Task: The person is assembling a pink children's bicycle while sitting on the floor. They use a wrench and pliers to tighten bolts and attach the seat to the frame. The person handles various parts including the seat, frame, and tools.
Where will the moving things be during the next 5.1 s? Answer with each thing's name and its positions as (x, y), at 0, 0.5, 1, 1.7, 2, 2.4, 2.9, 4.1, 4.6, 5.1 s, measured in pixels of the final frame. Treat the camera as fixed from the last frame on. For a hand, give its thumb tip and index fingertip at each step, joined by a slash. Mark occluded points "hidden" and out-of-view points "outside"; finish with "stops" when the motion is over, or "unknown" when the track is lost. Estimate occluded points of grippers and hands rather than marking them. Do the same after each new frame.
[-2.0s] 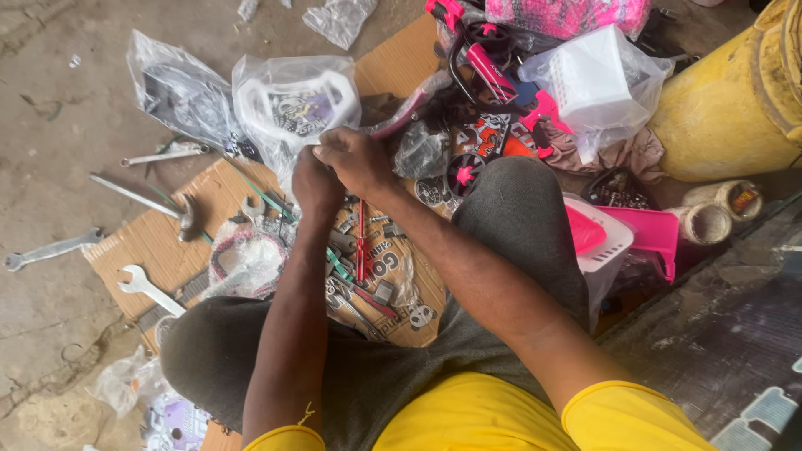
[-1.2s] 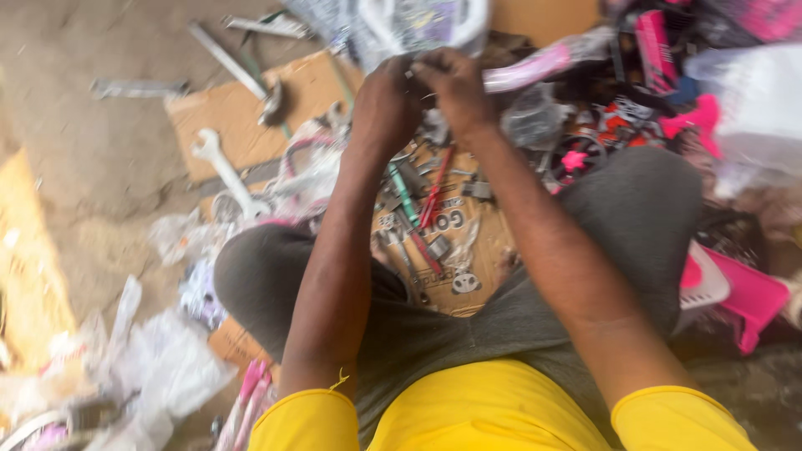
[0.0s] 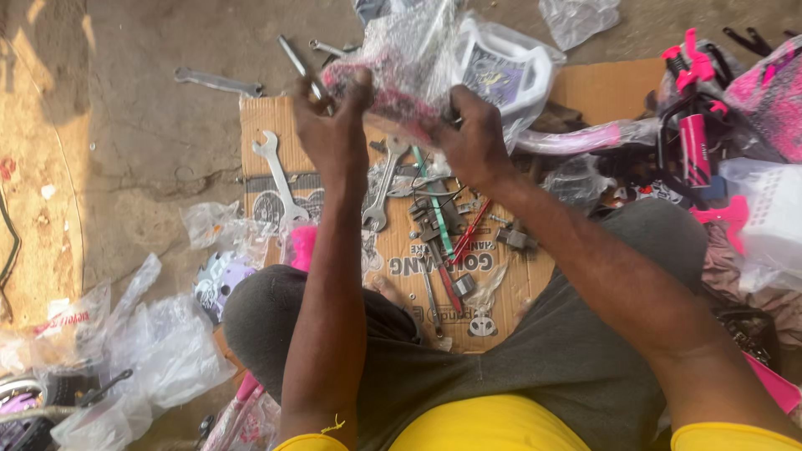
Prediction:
pink bubble-wrapped bicycle seat with post: (386, 90) (452, 87) (406, 90) (362, 115) (358, 111) (365, 80) (363, 103) (400, 73) (414, 74) (411, 71)
left hand: (364, 80)/(310, 78) (432, 80)/(432, 75) (369, 74)/(376, 68) (319, 100)/(324, 94) (320, 91)/(322, 93) (372, 77)/(343, 94) (325, 101)/(340, 118) (408, 88)/(411, 100) (399, 93)/(407, 89) (403, 98)/(408, 106)
right hand: (423, 124)/(448, 125) (513, 131)/(534, 100) (450, 104)/(462, 82) (392, 113)/(391, 114) (410, 126)/(408, 101) (416, 111)/(425, 106) (376, 172)/(362, 151) (437, 92)/(437, 92) (431, 91)/(432, 94) (425, 76)/(433, 78)

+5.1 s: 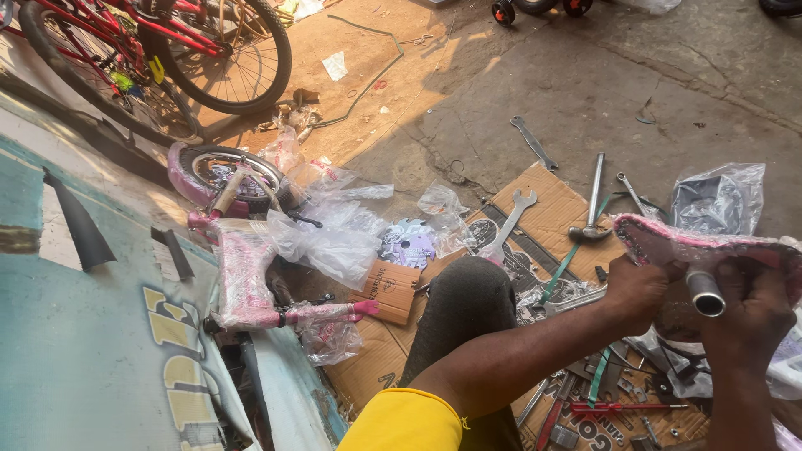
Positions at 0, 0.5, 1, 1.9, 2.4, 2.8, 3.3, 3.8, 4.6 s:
pink bubble-wrapped bicycle seat with post: (708, 254) (703, 256) (671, 239) (657, 230) (675, 231) (699, 257) (767, 278) (655, 270) (709, 303)
left hand: (680, 263)/(672, 272) (688, 276)/(691, 272) (681, 252)/(677, 256) (692, 243)/(677, 253) (701, 253)/(683, 256) (720, 274)/(696, 262) (690, 312)/(631, 315) (688, 310)/(684, 320) (703, 327)/(696, 329)
right hand: (728, 267)/(732, 274) (714, 289)/(731, 289) (659, 260)/(658, 261) (638, 257)/(636, 255) (638, 254)/(635, 250) (706, 298)/(699, 291) (763, 284)/(768, 288) (720, 301)/(708, 315) (718, 332)/(714, 333)

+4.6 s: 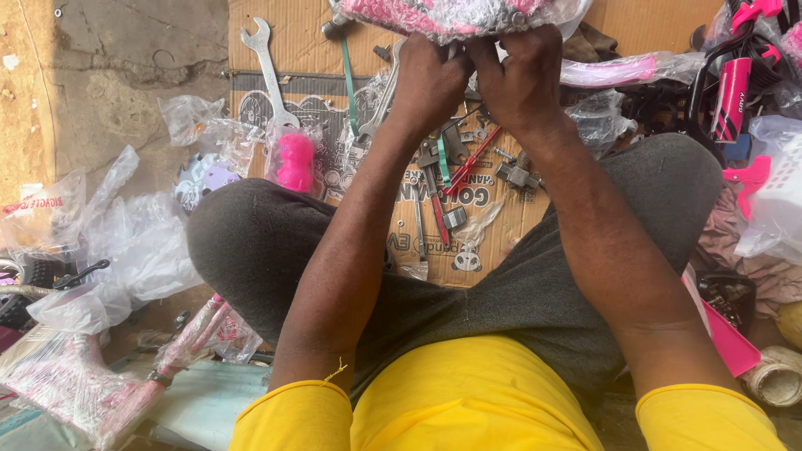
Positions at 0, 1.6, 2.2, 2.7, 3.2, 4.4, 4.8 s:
pink bubble-wrapped bicycle seat with post: (457, 15) outside outside outside outside outside (380, 12)
dark metal pliers: hidden hidden hidden hidden (477, 45) (426, 62) (418, 91)
left hand: (469, 44)/(467, 49) (461, 46)/(451, 58) outside outside outside (394, 28)/(413, 43) (387, 53)/(392, 55)
right hand: (478, 40)/(478, 43) (493, 35)/(499, 31) (404, 120)/(397, 114) (406, 114)/(410, 91) (473, 17)/(467, 20) (431, 97)/(422, 35) (416, 132)/(410, 83)

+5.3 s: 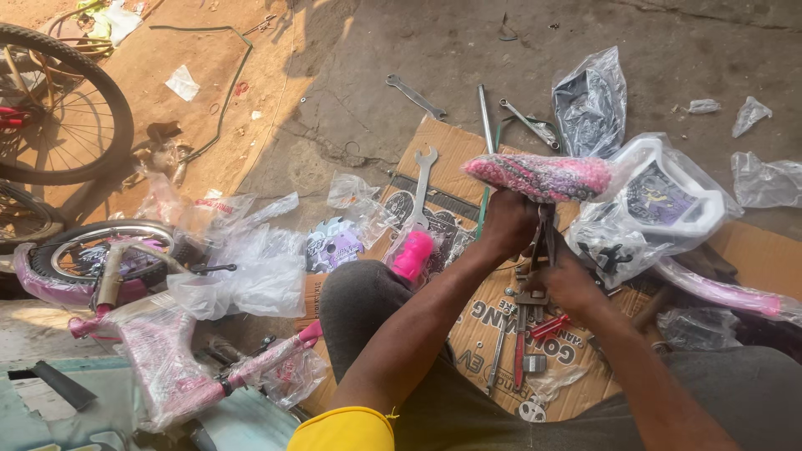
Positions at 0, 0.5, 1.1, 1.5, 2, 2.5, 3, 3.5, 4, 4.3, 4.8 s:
pink bubble-wrapped bicycle seat with post: (541, 177) (535, 175) (537, 174) (543, 182) (546, 195) (547, 184) (553, 182) (558, 185) (568, 184) (567, 184) (580, 188)
dark metal pliers: (546, 233) (546, 237) (550, 236) (553, 232) (551, 255) (551, 237) (554, 240) (565, 240) (574, 228) (579, 237) (586, 237)
left hand: (537, 198)/(540, 199) (528, 196)/(534, 200) (531, 197)/(536, 203) (545, 198)/(551, 211) (539, 219)/(539, 218) (550, 201)/(559, 213) (546, 210)/(550, 219) (556, 208)/(556, 224) (561, 193)/(574, 209) (565, 204)/(563, 223) (570, 200)/(581, 218)
right hand: (535, 271)/(537, 234) (527, 271)/(527, 252) (538, 277)/(537, 245) (547, 257)/(561, 213) (529, 271)/(529, 238) (541, 255)/(562, 214) (547, 267)/(558, 225) (557, 265)/(568, 218) (578, 270)/(594, 210) (576, 267)/(588, 213) (585, 271)/(608, 217)

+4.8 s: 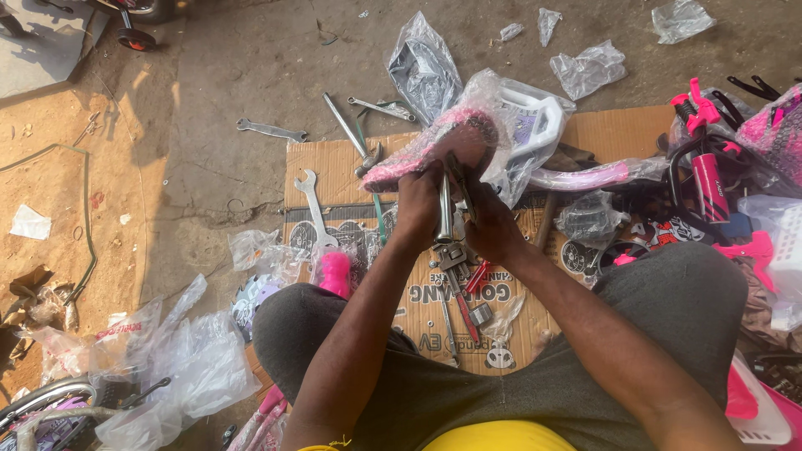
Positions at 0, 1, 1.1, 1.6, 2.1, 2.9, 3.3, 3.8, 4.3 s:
pink bubble-wrapped bicycle seat with post: (436, 149) (439, 157) (443, 150) (449, 153) (453, 151) (453, 154) (462, 153) (464, 154) (469, 155)
dark metal pliers: (461, 188) (465, 204) (471, 192) (474, 204) (484, 201) (480, 200) (491, 200) (495, 198) (493, 194)
left hand: (433, 163)/(451, 174) (449, 177)/(458, 186) (448, 170)/(460, 184) (460, 174)/(468, 187) (464, 172)/(469, 194) (464, 172)/(471, 180) (474, 177)/(479, 191) (474, 172)/(479, 178) (475, 170)/(484, 185)
right hand: (476, 217)/(467, 163) (477, 228)/(469, 174) (487, 224)/(474, 170) (476, 230)/(480, 174) (490, 226)/(482, 169) (485, 225)/(483, 171) (498, 230)/(492, 172) (499, 219)/(495, 166) (511, 226)/(502, 168)

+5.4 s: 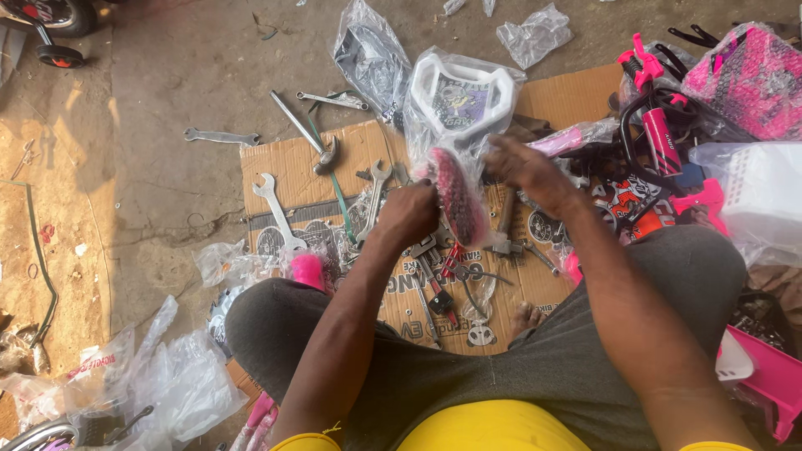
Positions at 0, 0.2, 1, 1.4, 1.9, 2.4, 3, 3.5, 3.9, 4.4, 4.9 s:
pink bubble-wrapped bicycle seat with post: (456, 194) (466, 196) (500, 117) (466, 104) (450, 117) (448, 136) (441, 130) (450, 138) (430, 161) (386, 153) (428, 100)
white backrest with bracket in plastic bag: (461, 104) (461, 104) (459, 87) (456, 76) (450, 82) (445, 114) (375, 102) (349, 87) (368, 108) (285, 160) (327, 147)
left hand: (437, 201)/(437, 202) (450, 217)/(444, 227) (452, 202)/(432, 174) (463, 197)/(453, 186) (444, 197)/(429, 185) (422, 203)/(461, 218) (434, 173)/(449, 169) (431, 176)/(451, 173) (413, 169)/(442, 158) (355, 177)/(361, 163) (374, 164)/(366, 161)
right hand: (494, 162)/(497, 136) (449, 215)/(461, 153) (506, 117)/(515, 92) (478, 105)/(482, 77) (457, 125)/(458, 99) (464, 140)/(459, 118) (486, 147)/(476, 127) (503, 142)/(512, 125) (477, 159)/(474, 135) (458, 142)/(437, 122) (478, 97)/(465, 84)

